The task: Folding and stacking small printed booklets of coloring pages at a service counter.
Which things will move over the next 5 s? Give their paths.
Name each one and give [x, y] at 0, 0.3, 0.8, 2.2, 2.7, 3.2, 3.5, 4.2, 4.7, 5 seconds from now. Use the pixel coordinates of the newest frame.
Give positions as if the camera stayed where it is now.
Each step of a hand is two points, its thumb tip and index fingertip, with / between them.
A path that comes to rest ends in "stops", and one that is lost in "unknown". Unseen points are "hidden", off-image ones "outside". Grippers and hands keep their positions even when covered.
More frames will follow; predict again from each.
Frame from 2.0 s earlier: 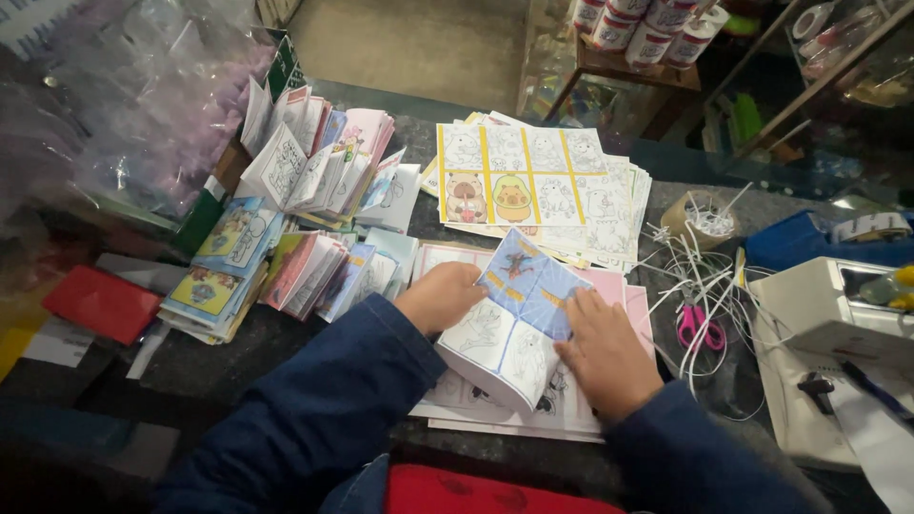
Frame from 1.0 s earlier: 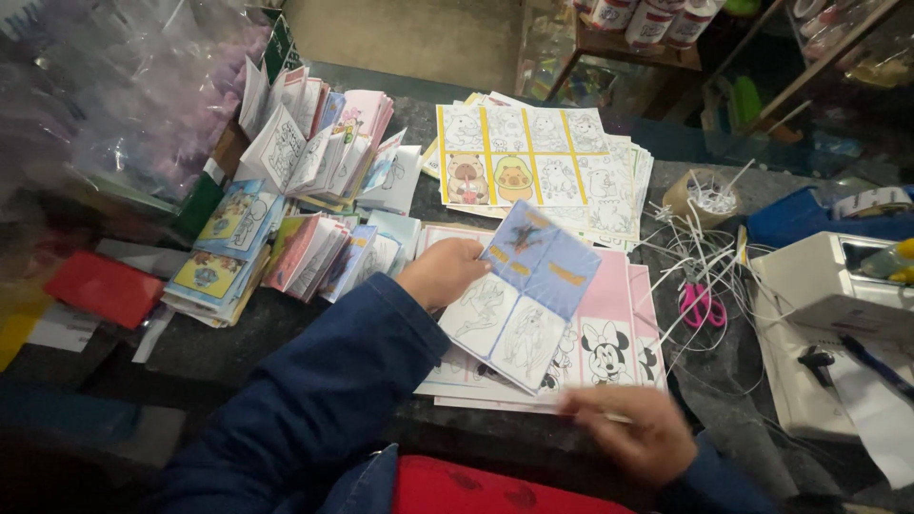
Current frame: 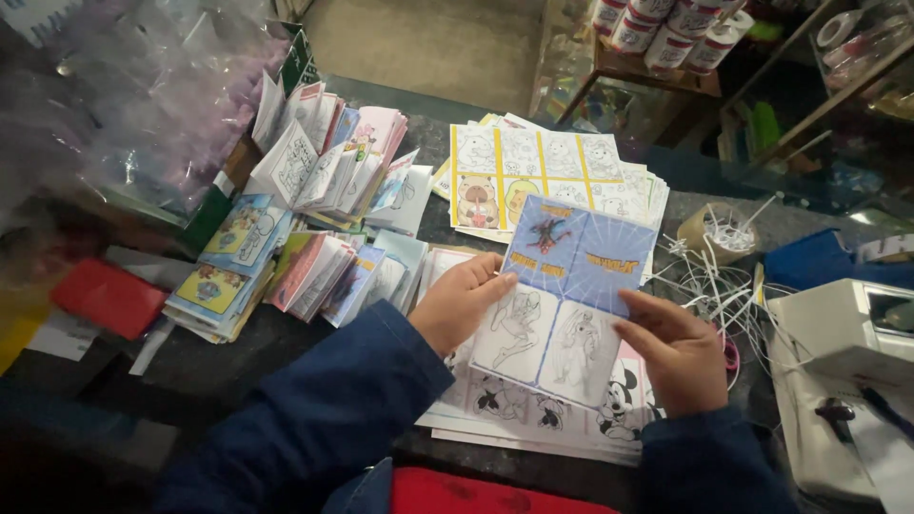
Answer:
Spider-Man coloring sheet: [561, 298] [561, 294] [573, 292] [578, 340] [566, 361] [574, 359] [584, 356] [567, 364] [568, 370] [570, 374]
left hand: [515, 282]/[529, 282] [511, 272]/[524, 262] [520, 295]/[533, 274] [544, 339]/[557, 324] [547, 355]/[562, 326] [551, 362]/[570, 350] [555, 370]/[579, 352] [565, 370]/[566, 345] [560, 362]/[565, 349] [552, 360]/[562, 350]
right hand: [626, 327]/[626, 295] [620, 327]/[623, 302] [621, 333]/[628, 309] [610, 362]/[632, 332] [623, 373]/[632, 351] [617, 365]/[613, 344] [622, 355]/[619, 324] [614, 365]/[616, 346] [607, 373]/[612, 349] [607, 371]/[609, 352]

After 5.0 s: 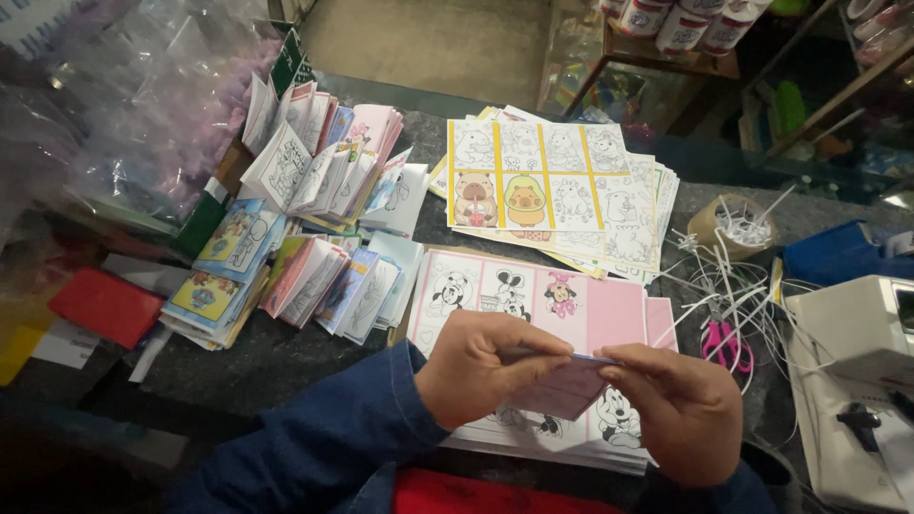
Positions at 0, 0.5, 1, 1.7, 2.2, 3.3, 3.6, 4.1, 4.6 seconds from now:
Spider-Man coloring sheet: [570, 378] [566, 381] [566, 380] [568, 373] [558, 358] [558, 353] [573, 344] [571, 340] [582, 318]
left hand: [550, 364]/[561, 353] [551, 365]/[561, 353] [555, 359]/[563, 344] [539, 331]/[541, 321] [542, 325]/[556, 303] [491, 435]/[503, 393] [506, 315]/[529, 314] [540, 346]/[556, 355] [521, 313]/[528, 316]
right hand: [610, 375]/[611, 354] [612, 375]/[612, 355] [618, 369]/[617, 356] [642, 349]/[642, 336] [596, 313]/[597, 314] [610, 315]/[608, 311] [632, 344]/[637, 331] [589, 354]/[599, 312] [597, 431]/[578, 414]

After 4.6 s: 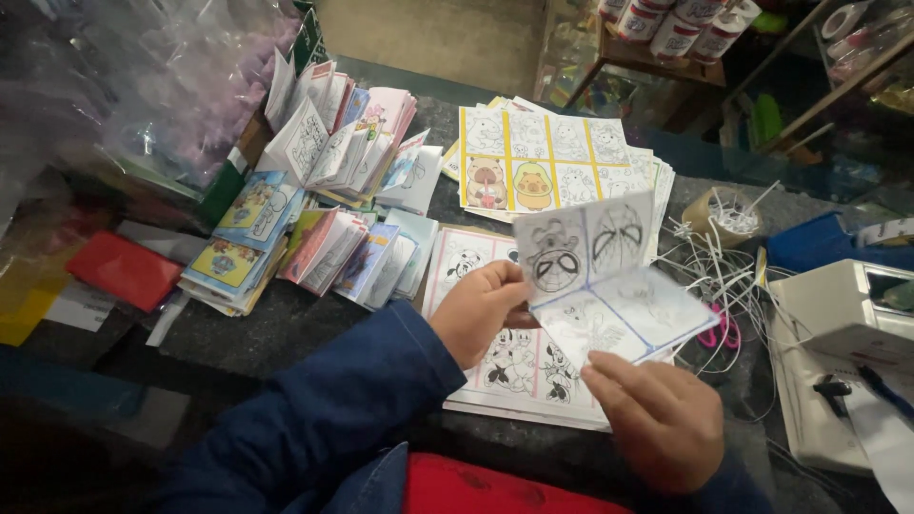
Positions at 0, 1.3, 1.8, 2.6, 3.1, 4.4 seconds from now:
Spider-Man coloring sheet: [593, 288] [598, 306] [601, 283] [545, 319] [539, 298] [540, 285]
pink-handled scissors: [718, 323] [718, 323] [718, 323] [718, 323] [718, 323] [716, 355]
left hand: [533, 286]/[538, 289] [543, 319]/[568, 304] [538, 314]/[563, 295] [524, 292]/[538, 296] [516, 276]/[514, 224] [519, 286]/[525, 253]
right hand: [607, 388]/[591, 372] [681, 367]/[690, 358] [652, 349]/[654, 324] [639, 360]/[629, 330] [805, 408]/[805, 394] [722, 363]/[717, 344]

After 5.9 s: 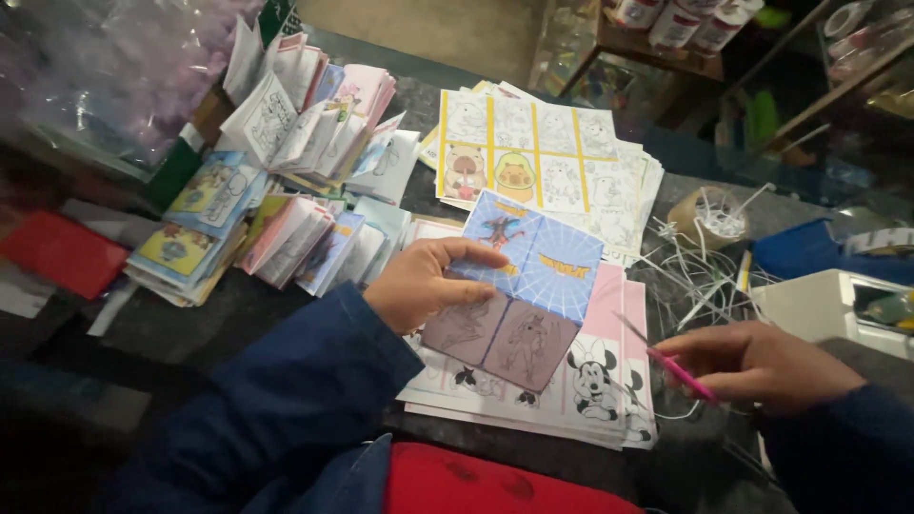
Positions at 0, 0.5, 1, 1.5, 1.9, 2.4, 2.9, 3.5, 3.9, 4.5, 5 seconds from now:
Spider-Man coloring sheet: [511, 297] [514, 307] [514, 310] [513, 306] [514, 309] [515, 310] [518, 315] [520, 318] [521, 319] [522, 321] [519, 314]
pink-handled scissors: [671, 367] [638, 368] [631, 369] [629, 366] [630, 366] [628, 366] [608, 366] [606, 364] [600, 363] [597, 363] [659, 352]
left hand: [490, 297]/[505, 267] [493, 306]/[509, 274] [493, 309]/[509, 277] [492, 308]/[509, 276] [493, 310]/[509, 277] [494, 309]/[509, 278] [499, 314]/[516, 281] stops
right hand: [687, 390]/[655, 349] [654, 394]/[612, 352] [639, 390]/[606, 351] [642, 389]/[607, 355] [646, 384]/[613, 353] [651, 387]/[614, 355] [628, 388]/[595, 354] [626, 383]/[595, 358] [613, 378]/[595, 360] [608, 380]/[596, 374] [686, 374]/[675, 353]

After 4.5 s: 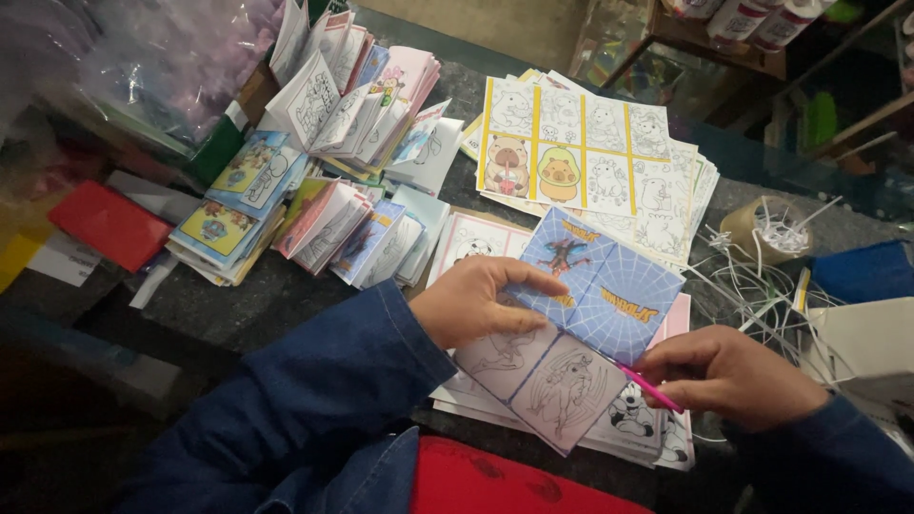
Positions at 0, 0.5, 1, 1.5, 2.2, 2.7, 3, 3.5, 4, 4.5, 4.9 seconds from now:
Spider-Man coloring sheet: [563, 330] [560, 322] [560, 320] [566, 335] [542, 343] [551, 345] [559, 338] [617, 336] [615, 338] [566, 342] [564, 346]
pink-handled scissors: [638, 380] [704, 373] [735, 364] [743, 369] [768, 382] stops
left hand: [540, 330]/[561, 295] [539, 326]/[559, 289] [536, 321]/[563, 263] [530, 311]/[533, 259] [521, 307]/[531, 291] [537, 323]/[558, 286] [506, 265]/[541, 268] [507, 307]/[535, 300] [470, 240]/[574, 285] [525, 316]/[550, 262] [521, 332]/[522, 334]
right hand: [649, 399]/[634, 390] [732, 398]/[720, 375] [762, 359]/[768, 336] [659, 364]/[639, 337] [603, 400]/[585, 367] [605, 400]/[588, 370] [634, 385]/[622, 356] [698, 349]/[691, 356] [701, 355]/[695, 340] [615, 391]/[611, 363] [616, 382]/[607, 367]

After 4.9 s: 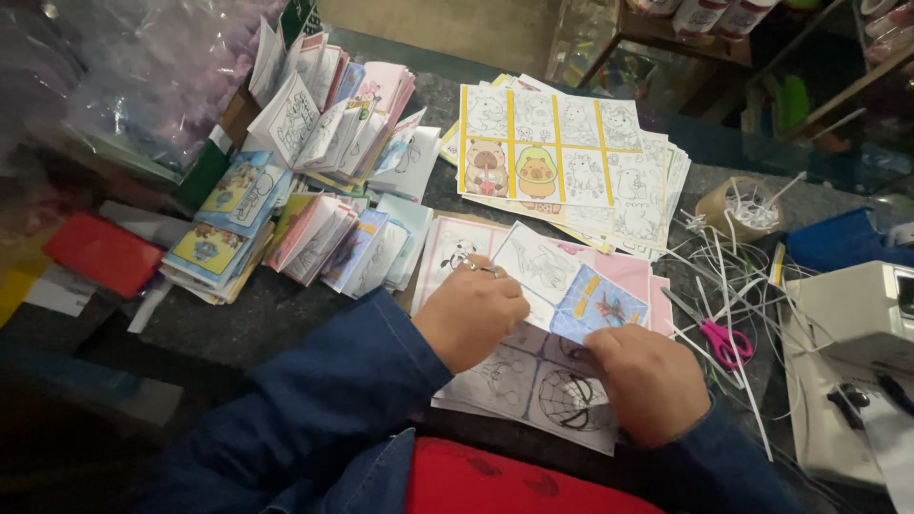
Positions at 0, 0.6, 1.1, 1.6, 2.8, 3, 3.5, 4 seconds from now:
Spider-Man coloring sheet: [550, 331] [577, 294] [555, 319] [582, 340] [574, 328] [574, 329] [572, 334] [570, 323]
left hand: [507, 322]/[508, 322] [516, 297]/[523, 276] [535, 327]/[566, 281] [533, 332]/[566, 322] [534, 313]/[536, 303] [534, 302]/[531, 285] [541, 329]/[529, 316] [536, 322]/[522, 312]
right hand: [603, 361]/[592, 348] [632, 326]/[634, 318] [600, 330]/[596, 327] [628, 298]/[609, 304] [620, 294]/[630, 280] [616, 297]/[629, 287] [617, 298]/[634, 293] [630, 295]/[644, 288]

